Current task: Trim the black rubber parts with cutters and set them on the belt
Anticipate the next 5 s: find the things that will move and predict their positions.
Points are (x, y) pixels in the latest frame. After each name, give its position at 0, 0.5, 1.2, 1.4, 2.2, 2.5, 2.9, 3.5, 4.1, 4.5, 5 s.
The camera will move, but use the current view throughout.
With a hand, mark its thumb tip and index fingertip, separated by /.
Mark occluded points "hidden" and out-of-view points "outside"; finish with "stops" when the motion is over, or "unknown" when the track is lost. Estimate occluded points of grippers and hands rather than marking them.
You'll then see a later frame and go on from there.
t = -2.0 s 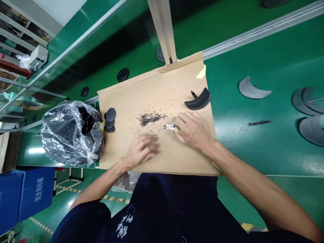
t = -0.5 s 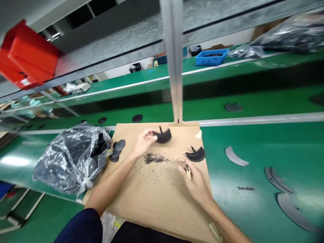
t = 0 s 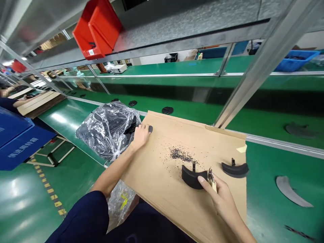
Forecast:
small metal cutters with cream handles: (212, 180) (202, 187) (202, 196) (204, 200) (204, 220) (204, 221) (205, 220) (208, 224) (212, 223) (197, 203) (192, 196)
curved black rubber part with stem: (194, 179) (185, 186) (190, 187) (191, 188) (188, 195) (186, 199) (186, 198) (181, 213) (184, 194) (181, 194) (180, 188)
black oval rubber disc: (149, 129) (186, 171) (188, 178) (186, 177) (183, 189) (182, 192) (182, 193) (182, 192) (182, 191) (179, 192) (178, 187)
left hand: (151, 131)/(152, 128) (182, 173)/(191, 164) (182, 179)/(198, 174) (182, 180)/(198, 177) (189, 198)/(196, 191) (188, 201)/(194, 195) (185, 205)/(197, 195) (185, 214)/(186, 212) (184, 204)/(190, 193) (176, 195)/(190, 190) (173, 189)/(187, 184)
right hand: (198, 174)/(200, 181) (191, 182)/(187, 182) (190, 184)/(198, 197) (190, 187)/(196, 197) (193, 203)/(187, 196) (192, 205)/(187, 198) (191, 202)/(187, 200) (188, 211)/(190, 209) (195, 204)/(197, 206) (198, 195)/(193, 195) (196, 185)/(196, 193)

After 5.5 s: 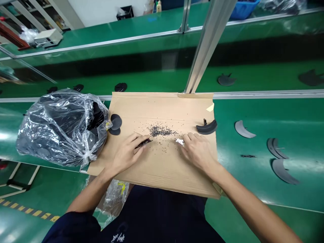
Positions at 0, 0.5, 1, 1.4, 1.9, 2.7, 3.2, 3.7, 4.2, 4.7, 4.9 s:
small metal cutters with cream handles: (180, 142) (170, 146) (162, 150) (170, 141) (182, 137) (179, 149) (180, 150) (199, 138) (186, 146) (186, 152) (178, 155)
curved black rubber part with stem: (143, 143) (149, 145) (150, 148) (161, 152) (156, 115) (159, 89) (146, 88) stops
black oval rubber disc: (142, 144) (149, 143) (150, 146) (153, 147) (148, 115) (157, 88) (146, 86) stops
curved black rubber part with stem: (226, 80) (226, 80) (226, 80) (226, 80) (226, 80) (226, 80) (227, 85) (167, 93) (169, 149) (169, 154) (162, 158)
black oval rubber disc: (116, 122) (116, 122) (116, 122) (116, 122) (116, 122) (116, 122) (116, 122) (116, 122) (120, 118) (132, 123) (156, 149)
left hand: (145, 144)/(151, 136) (149, 140)/(150, 137) (152, 143)/(151, 142) (155, 144)/(150, 139) (152, 114)/(148, 113) (166, 87)/(168, 88) (220, 84)/(218, 81) (164, 96)/(156, 90) (129, 122)/(128, 122) (125, 125)/(128, 124) (147, 146)/(151, 139)
right hand: (184, 143)/(184, 142) (172, 144)/(173, 139) (171, 146)/(169, 147) (180, 140)/(178, 142) (186, 137)/(186, 135) (182, 150)/(183, 144) (181, 151)/(183, 144) (194, 138)/(190, 128) (172, 147)/(179, 151) (173, 151)/(180, 156) (166, 153)/(171, 158)

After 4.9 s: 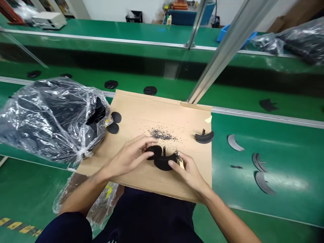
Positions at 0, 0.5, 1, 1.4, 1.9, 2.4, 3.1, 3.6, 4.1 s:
small metal cutters with cream handles: (180, 161) (179, 162) (183, 173) (182, 188) (192, 174) (174, 169) (172, 169) (180, 150) (165, 153)
curved black rubber part with stem: (165, 163) (165, 167) (167, 165) (166, 176) (161, 172) (159, 172) (158, 173) (161, 152) (146, 145)
black oval rubber disc: (154, 152) (161, 155) (160, 160) (160, 173) (155, 171) (155, 171) (155, 173) (159, 152) (146, 143)
left hand: (151, 149)/(156, 142) (162, 156)/(177, 150) (168, 162)/(172, 148) (167, 174)/(174, 169) (165, 174)/(170, 163) (165, 174)/(170, 164) (165, 172)/(170, 163) (165, 153)/(168, 147) (150, 140)/(153, 138)
right hand: (169, 158)/(172, 163) (167, 162)/(166, 162) (172, 165)/(173, 171) (175, 177)/(167, 173) (177, 172)/(175, 168) (177, 162)/(175, 165) (176, 161)/(177, 166) (183, 151)/(184, 152) (170, 150)/(170, 151)

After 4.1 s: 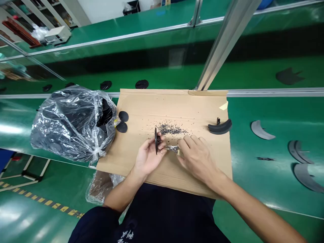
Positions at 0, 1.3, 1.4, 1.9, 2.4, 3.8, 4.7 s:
small metal cutters with cream handles: (174, 148) (189, 145) (192, 145) (197, 150) (191, 164) (190, 158) (190, 158)
curved black rubber part with stem: (156, 141) (168, 140) (164, 133) (177, 82) (170, 87) stops
black oval rubber disc: (156, 139) (160, 137) (155, 132) (172, 81) (170, 85) stops
stacked curved black rubber pieces: (220, 128) (220, 128) (220, 128) (220, 128) (219, 132) (182, 147) (182, 146)
left hand: (157, 136)/(160, 134) (168, 136)/(164, 133) (165, 130)/(161, 127) (181, 82)/(184, 79) (217, 122)/(218, 118) (174, 132)/(181, 137) (183, 153)/(184, 137)
right hand: (180, 145)/(180, 146) (196, 145)/(194, 145) (197, 146)/(196, 146) (195, 151)/(198, 150) (187, 164)/(190, 159) (181, 142)/(184, 140) (186, 139)/(190, 146)

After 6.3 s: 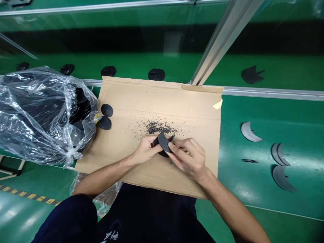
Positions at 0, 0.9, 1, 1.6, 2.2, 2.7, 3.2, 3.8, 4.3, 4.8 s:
stacked curved black rubber pieces: (164, 144) (165, 141) (163, 140) (168, 144) (175, 142) (174, 147) (173, 146) (165, 153) (166, 149) (170, 147)
left hand: (169, 143)/(170, 141) (167, 141)/(167, 138) (166, 140)/(167, 135) (169, 145)/(169, 134) (164, 149)/(174, 137) (164, 150)/(170, 142) (164, 142)/(158, 153) (163, 153)/(153, 161) (163, 148)/(156, 155) (166, 149)/(160, 149)
right hand: (168, 149)/(165, 144) (172, 146)/(168, 141) (170, 146)/(167, 144) (174, 144)/(171, 149) (175, 150)/(169, 144) (175, 150)/(172, 154) (175, 149)/(168, 149) (171, 154)/(163, 154) (171, 150)/(164, 151) (170, 147)/(170, 151)

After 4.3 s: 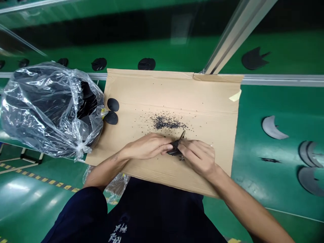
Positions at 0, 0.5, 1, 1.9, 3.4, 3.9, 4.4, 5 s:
stacked curved black rubber pieces: (176, 146) (180, 144) (179, 148) (178, 146) (185, 155) (181, 154) stops
left hand: (173, 145)/(165, 153) (176, 147)/(170, 147) (171, 141)/(167, 151) (171, 140)/(168, 149) (174, 150)/(169, 155) (172, 150)/(163, 160) stops
right hand: (181, 147)/(174, 148) (181, 144)/(180, 148) (179, 142)/(186, 154) (177, 147)/(182, 156) (184, 158)/(183, 164) (184, 156)/(177, 156) (181, 155)/(176, 157) (181, 155)/(175, 158)

